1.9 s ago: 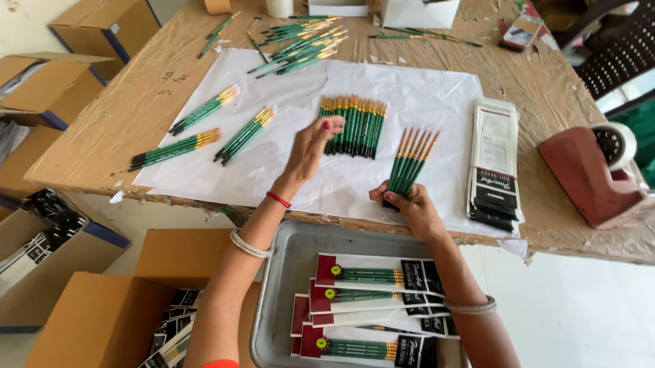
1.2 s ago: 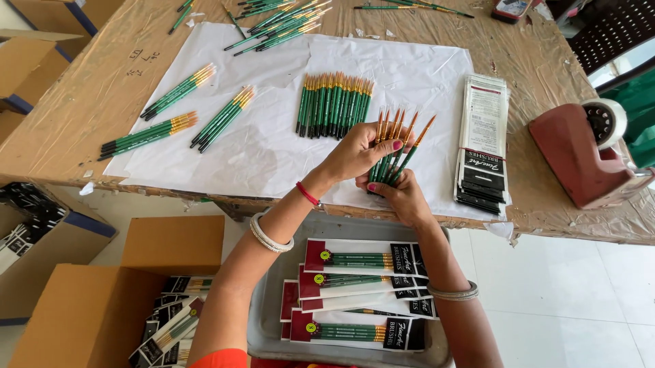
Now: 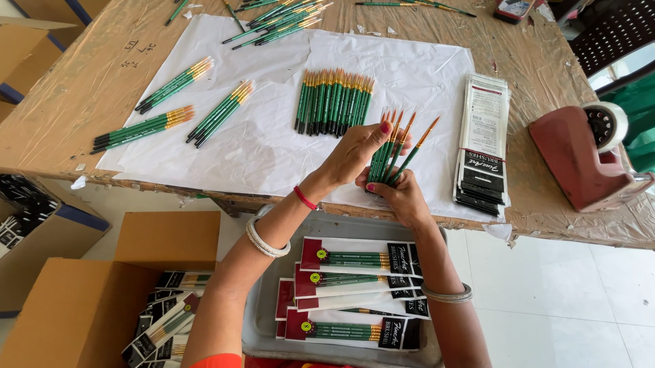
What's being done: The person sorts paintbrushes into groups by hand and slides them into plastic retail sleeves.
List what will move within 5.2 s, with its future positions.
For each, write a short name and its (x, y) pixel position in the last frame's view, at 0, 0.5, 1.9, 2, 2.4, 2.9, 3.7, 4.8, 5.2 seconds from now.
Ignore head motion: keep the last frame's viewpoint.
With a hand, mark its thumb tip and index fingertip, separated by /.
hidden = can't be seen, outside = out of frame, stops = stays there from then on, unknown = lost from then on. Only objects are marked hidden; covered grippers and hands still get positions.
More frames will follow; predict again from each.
bunch of green paintbrushes: (388, 155) (331, 137) (203, 161) (201, 164) (198, 163) (179, 164) stops
bunch of green paintbrushes: hidden hidden (374, 113) (383, 112) (429, 105) (390, 157) (391, 152) (388, 153) (384, 151)
left hand: (384, 128)/(405, 142) (355, 127)/(358, 142) (221, 176)/(194, 146) (219, 178)/(192, 146) (216, 173)/(192, 131) (391, 184)/(388, 176) (390, 175)/(392, 178) (394, 134)/(392, 128) (387, 131)/(391, 125)
right hand: (369, 184)/(363, 173) (376, 185)/(368, 170) (367, 110)/(383, 109) (376, 108)/(386, 111) (412, 120)/(415, 110) (368, 188)/(365, 182) (366, 187)/(365, 176) (364, 185)/(360, 171) (363, 186)/(359, 172)

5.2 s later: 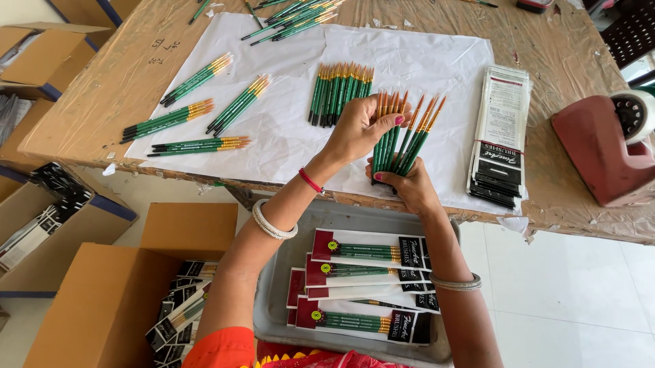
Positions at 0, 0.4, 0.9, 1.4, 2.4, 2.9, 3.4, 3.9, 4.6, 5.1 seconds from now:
bunch of green paintbrushes: (399, 139) (399, 141) (397, 139) (397, 139) (397, 143) (406, 138) (407, 139) (404, 142) (400, 141) (339, 133)
left hand: (402, 117)/(407, 112) (407, 124)/(407, 113) (405, 120)/(406, 112) (405, 124)/(405, 115) (365, 89)/(365, 85) (324, 20)/(341, 16) (414, 132)/(416, 120) (410, 136)/(413, 126) (410, 137)/(411, 129) (354, 145)/(355, 124)
right hand: (377, 175)/(373, 162) (376, 176)/(373, 164) (376, 176)/(369, 164) (376, 176)/(369, 164) (375, 178)/(370, 166) (383, 171)/(375, 167) (382, 170)/(376, 160) (381, 171)/(376, 163) (380, 172)/(377, 171) (401, 153)/(390, 158)

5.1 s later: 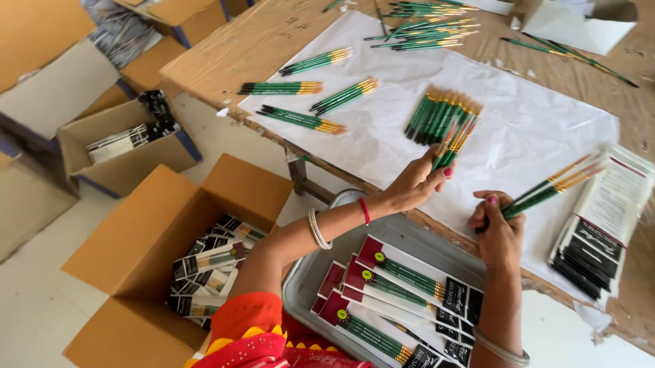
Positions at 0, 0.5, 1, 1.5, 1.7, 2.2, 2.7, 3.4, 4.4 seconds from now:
bunch of green paintbrushes: (446, 153) (347, 142) (338, 136) (338, 138) (336, 136) stops
bunch of green paintbrushes: (537, 194) (531, 184) (497, 142) (470, 141) (490, 143) (502, 183) (478, 173) (481, 178) (483, 184)
left hand: (452, 170)/(459, 151) (371, 154)/(354, 133) (359, 144)/(348, 131) (359, 149)/(351, 129) (358, 146)/(351, 126) (447, 178)/(452, 162) (482, 197)/(489, 195) (472, 128)/(492, 141) (476, 173)/(477, 176)
right hand: (491, 195)/(477, 195) (499, 195)/(481, 193) (484, 136)/(485, 141) (461, 129)/(476, 135) (479, 133)/(486, 142) (467, 197)/(459, 192) (452, 202)/(469, 176) (444, 201)/(439, 191) (446, 204)/(441, 198)

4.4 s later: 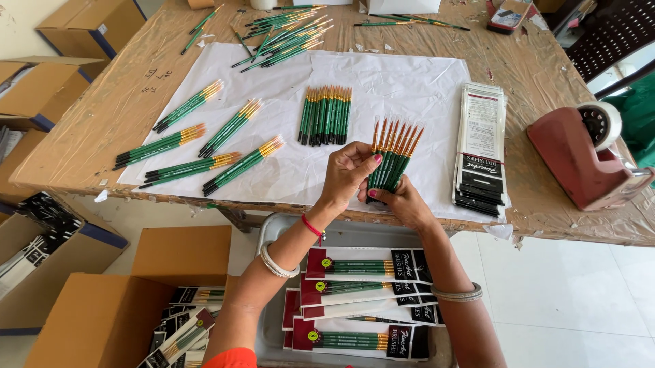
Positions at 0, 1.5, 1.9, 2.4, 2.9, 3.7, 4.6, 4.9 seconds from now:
left hand: (378, 158)/(380, 159) (382, 158)/(377, 162) (383, 158)/(380, 162) (383, 157)/(380, 161) (381, 160)/(377, 163) (380, 160)/(374, 137) (374, 152)/(372, 158) (380, 149)/(388, 144)

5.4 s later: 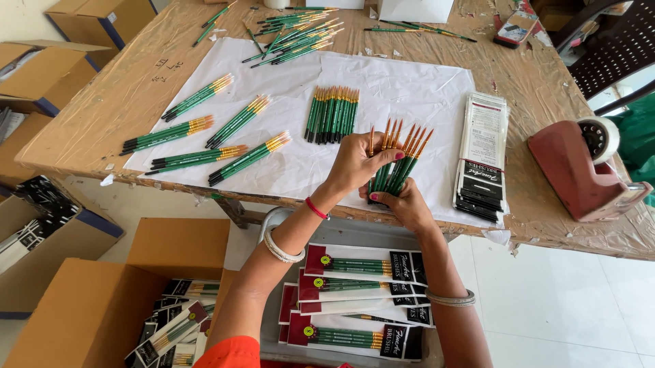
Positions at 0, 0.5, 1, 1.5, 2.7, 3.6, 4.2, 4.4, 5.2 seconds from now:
bunch of green paintbrushes: (395, 164) (392, 163) (383, 162) (332, 170) (302, 176) (289, 165) stops
bunch of green paintbrushes: hidden hidden hidden (420, 166) (385, 120) (411, 159) (392, 162) stops
left hand: (402, 155)/(399, 148) (390, 148)/(397, 147) (392, 148)/(400, 149) (351, 171)/(332, 172) (327, 189)/(307, 164) (355, 128)/(365, 130) (410, 148)/(414, 146) (411, 148)/(415, 147) (410, 151)/(415, 139)
right hand: (372, 194)/(367, 188) (373, 194)/(366, 187) (374, 195)/(369, 187) (384, 188)/(375, 176) (382, 120)/(389, 128) (389, 189)/(384, 183) (374, 193)/(371, 188) stops

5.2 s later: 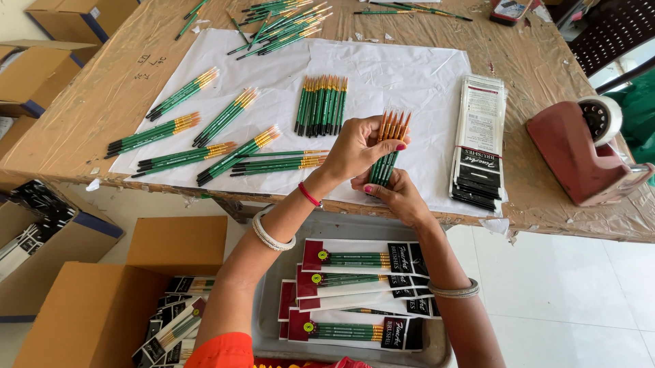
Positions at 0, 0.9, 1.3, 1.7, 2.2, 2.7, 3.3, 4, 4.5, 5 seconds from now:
bunch of green paintbrushes: (387, 155) (390, 158) (391, 158) (391, 159) (391, 161) (399, 166) (344, 167) (417, 157) (408, 304) (446, 295)
left hand: (400, 144)/(405, 131) (394, 143)/(410, 132) (395, 141)/(413, 131) (394, 141)/(412, 130) (389, 145)/(412, 128) (424, 190)/(426, 166) (360, 142)/(352, 170) (401, 292)/(394, 308) (476, 185)/(478, 178) (476, 171)/(498, 161)
right hand: (365, 186)/(359, 183) (365, 188)/(359, 184) (365, 188)/(357, 182) (364, 188)/(357, 182) (364, 189)/(358, 185) (367, 191)/(371, 174) (384, 227)/(394, 204) (396, 150)/(396, 168) (405, 277)/(422, 285) (452, 272)/(456, 268)

